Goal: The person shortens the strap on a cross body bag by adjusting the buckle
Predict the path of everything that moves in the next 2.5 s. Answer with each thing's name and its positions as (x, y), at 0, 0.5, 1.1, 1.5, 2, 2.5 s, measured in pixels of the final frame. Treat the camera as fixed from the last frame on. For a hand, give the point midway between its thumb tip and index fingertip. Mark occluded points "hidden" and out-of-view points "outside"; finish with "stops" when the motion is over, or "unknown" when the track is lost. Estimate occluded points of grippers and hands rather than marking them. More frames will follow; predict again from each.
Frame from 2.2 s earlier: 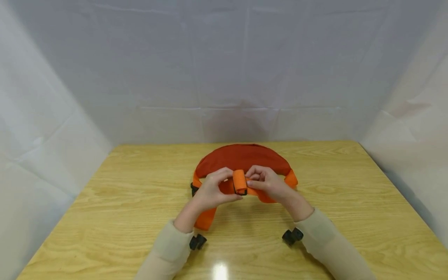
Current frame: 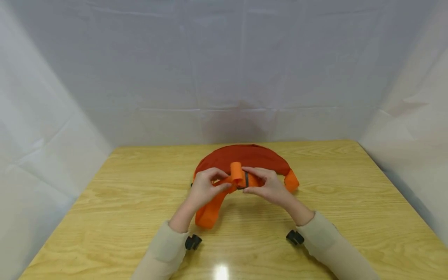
left hand: (225, 181) (222, 182) (218, 182) (213, 181) (209, 182) (197, 181)

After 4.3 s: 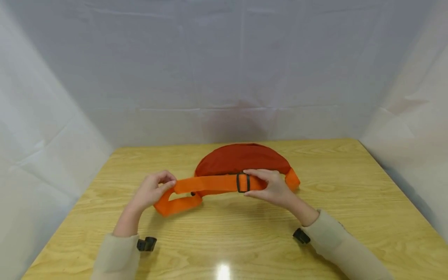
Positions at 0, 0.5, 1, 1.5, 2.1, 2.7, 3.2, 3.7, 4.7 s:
left hand: (173, 181) (184, 196) (202, 178) (225, 181) (233, 183) (230, 183) (230, 184) (233, 185) (235, 185)

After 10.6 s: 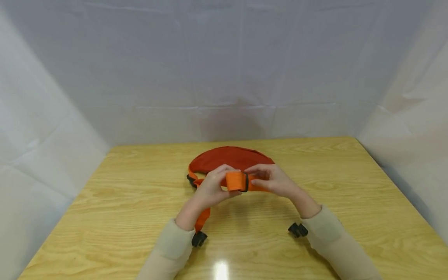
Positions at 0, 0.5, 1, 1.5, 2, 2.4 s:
left hand: (235, 184) (235, 182) (232, 181) (225, 178) (221, 176) (218, 176)

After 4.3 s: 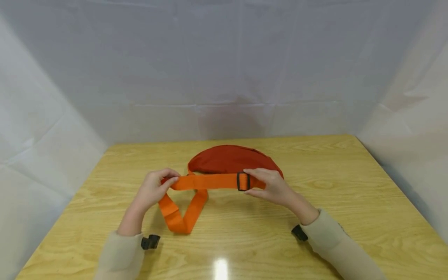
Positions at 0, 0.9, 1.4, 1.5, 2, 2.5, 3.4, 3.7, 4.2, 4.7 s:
left hand: (176, 176) (185, 179) (206, 180) (211, 181) (229, 181) (232, 181) (230, 179) (233, 181) (232, 181) (236, 183)

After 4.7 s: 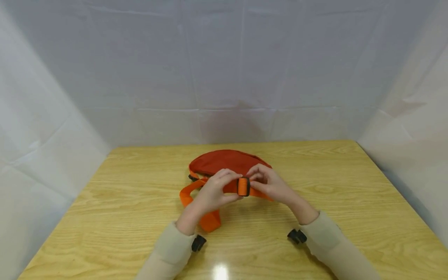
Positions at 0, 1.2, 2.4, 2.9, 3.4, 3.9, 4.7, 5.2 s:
left hand: (236, 186) (234, 187) (235, 186) (231, 184) (234, 186) (235, 185) (223, 184) (209, 185)

